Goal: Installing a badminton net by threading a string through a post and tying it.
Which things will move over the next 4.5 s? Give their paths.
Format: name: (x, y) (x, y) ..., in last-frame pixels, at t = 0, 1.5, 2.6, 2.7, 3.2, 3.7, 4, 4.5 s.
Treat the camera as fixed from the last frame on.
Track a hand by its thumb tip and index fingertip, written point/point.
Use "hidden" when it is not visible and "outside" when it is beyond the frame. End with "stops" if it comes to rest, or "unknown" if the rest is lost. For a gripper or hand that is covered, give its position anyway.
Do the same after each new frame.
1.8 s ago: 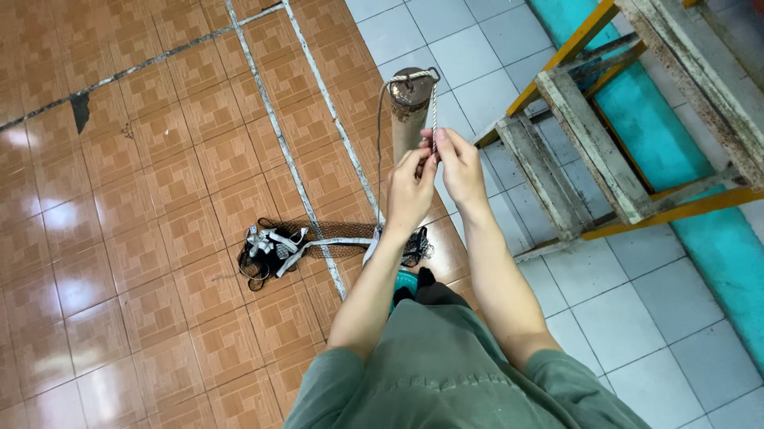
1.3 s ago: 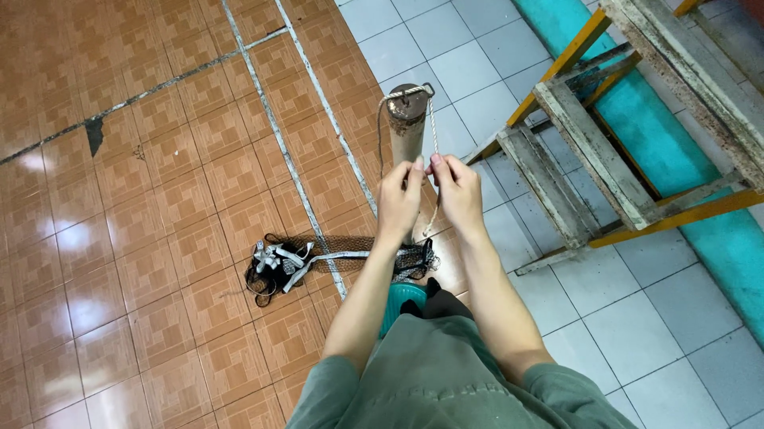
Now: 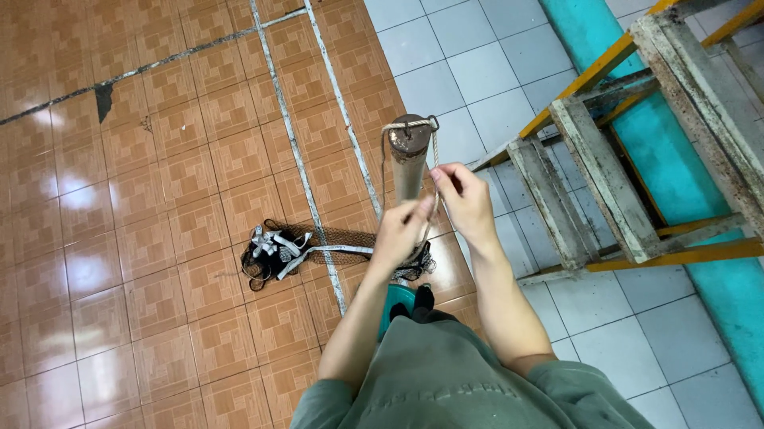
left hand: (429, 201)/(438, 214) (424, 195)/(439, 212) (428, 199)/(436, 195) (430, 205)/(435, 201) (436, 160)/(444, 160) (433, 184)/(443, 196) (436, 202)/(444, 217) (429, 168)/(443, 162)
right hand: (433, 172)/(429, 173) (429, 174)/(422, 182) (427, 151)/(420, 161) (425, 159)/(420, 171) (430, 207)/(421, 221) (456, 170)/(436, 177) (431, 149)/(427, 167) (436, 188)/(431, 204)

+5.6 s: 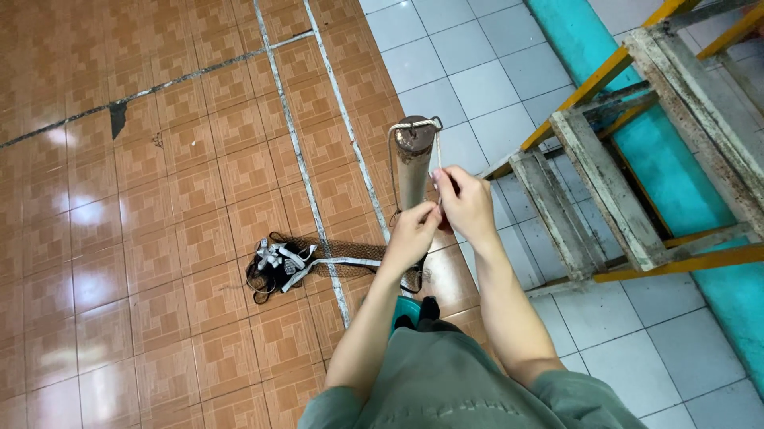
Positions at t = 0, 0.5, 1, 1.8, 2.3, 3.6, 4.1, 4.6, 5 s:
white braided rope: (438, 164) (435, 173) (431, 164) (441, 172) (432, 167) (429, 163) (422, 166) (430, 160) (437, 163)
black badminton net with white tape: (316, 261) (316, 261) (316, 261) (322, 263) (324, 264) (326, 266) (333, 262) (323, 253) (329, 242)
left hand: (440, 210)/(446, 216) (441, 210)/(434, 157) (427, 175)/(442, 182) (426, 188)/(432, 183) (436, 164)/(448, 167) (432, 165)/(440, 159) (424, 171)/(434, 187) (427, 176)/(437, 189) (432, 187)/(435, 183)
right hand: (438, 172)/(434, 180) (437, 212)/(432, 218) (454, 197)/(444, 196) (436, 182)/(431, 189) (433, 227)/(426, 233) (434, 198)/(433, 220) (441, 203)/(434, 204) (431, 132)/(427, 124) (438, 150)/(437, 148)

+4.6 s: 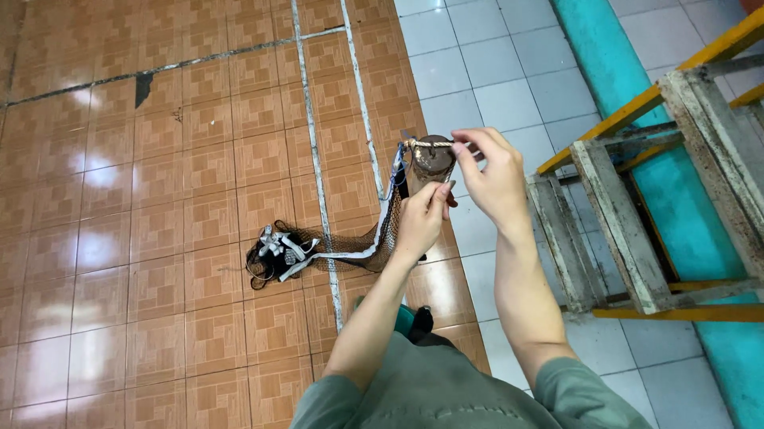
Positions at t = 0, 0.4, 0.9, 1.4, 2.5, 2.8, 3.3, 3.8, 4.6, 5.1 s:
thin blue string: hidden hidden (424, 112) (424, 112) (419, 142) (437, 127) (440, 141) (397, 156) (459, 167) (455, 186)
left hand: (445, 186)/(454, 200) (450, 197)/(453, 194) (406, 149)/(417, 139) (420, 152)/(425, 138) (404, 176)/(398, 167) (402, 175)/(398, 163) (400, 175)/(399, 163) (403, 175)/(406, 161) (442, 190)/(443, 188) (448, 196)/(449, 191)
right hand: (456, 142)/(453, 134) (460, 160)/(459, 159) (459, 159)/(460, 155) (458, 179)/(459, 174) (429, 136)/(428, 139) (480, 109)/(475, 111) (462, 153)/(446, 149) (424, 147)/(398, 151) (466, 181)/(461, 174) (464, 187)/(461, 181)

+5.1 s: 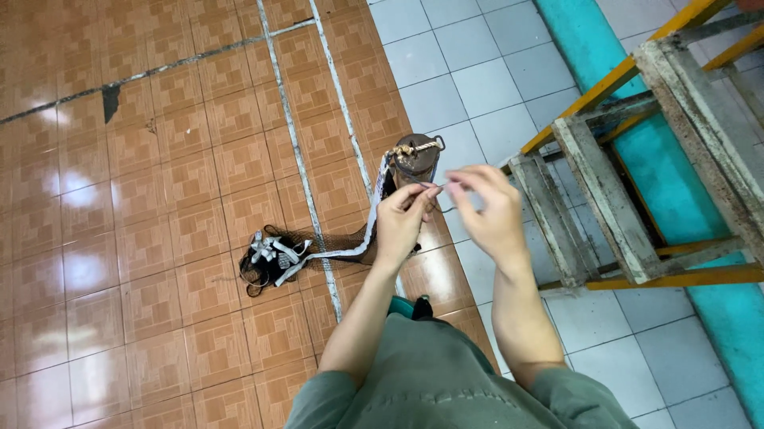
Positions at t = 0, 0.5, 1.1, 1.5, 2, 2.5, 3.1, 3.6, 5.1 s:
left hand: (435, 191)/(435, 186) (419, 201)/(417, 188) (430, 197)/(431, 198) (429, 200)/(431, 201) (430, 202)/(433, 200) (426, 202)/(432, 198) (419, 209)/(428, 209) (407, 194)/(416, 202) (414, 204)/(430, 197)
right hand: (450, 182)/(447, 176) (445, 199)/(441, 195) (442, 187)/(438, 181) (433, 183)/(437, 178) (449, 190)/(458, 169) (442, 191)/(439, 186) (461, 193)/(458, 193) (451, 191)/(451, 191) (445, 183)/(441, 180)

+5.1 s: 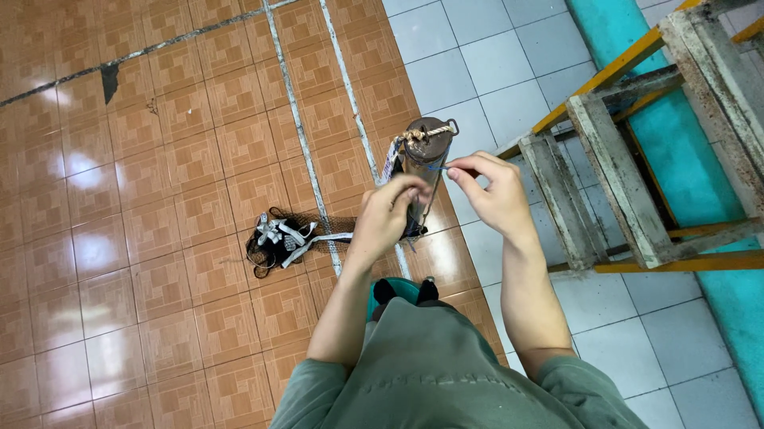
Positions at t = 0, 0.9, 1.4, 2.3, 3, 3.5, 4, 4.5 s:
thin blue string: (434, 168) (425, 180) (424, 179) (432, 180) (423, 181) (425, 181) (436, 177) (439, 182)
left hand: (416, 192)/(434, 184) (425, 202)/(433, 199) (403, 204)/(417, 187) (423, 199)/(429, 202) (428, 184)/(422, 170) (430, 185)/(433, 180) (419, 178)/(431, 165) (430, 184)/(418, 148)
right hand: (450, 170)/(445, 167) (430, 188)/(426, 182) (441, 197)/(437, 195) (441, 192)/(438, 191) (427, 189)/(427, 187) (442, 184)/(431, 186) (441, 180)/(435, 169) (437, 183)/(433, 178)

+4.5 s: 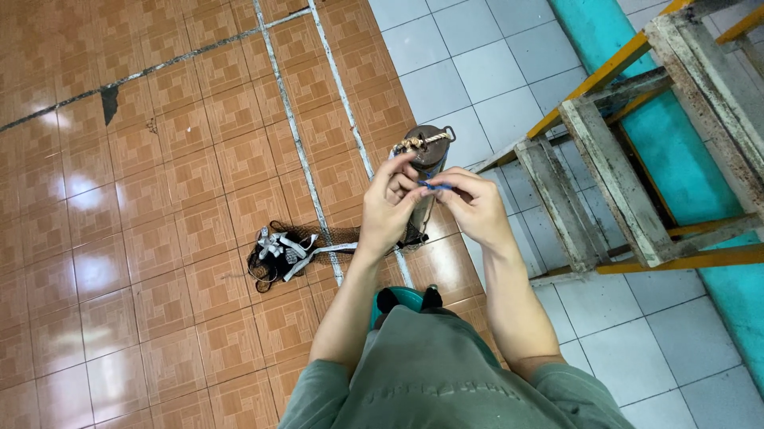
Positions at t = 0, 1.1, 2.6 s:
left hand: (426, 188)/(412, 154) (430, 190)/(435, 191) (388, 197)/(396, 183)

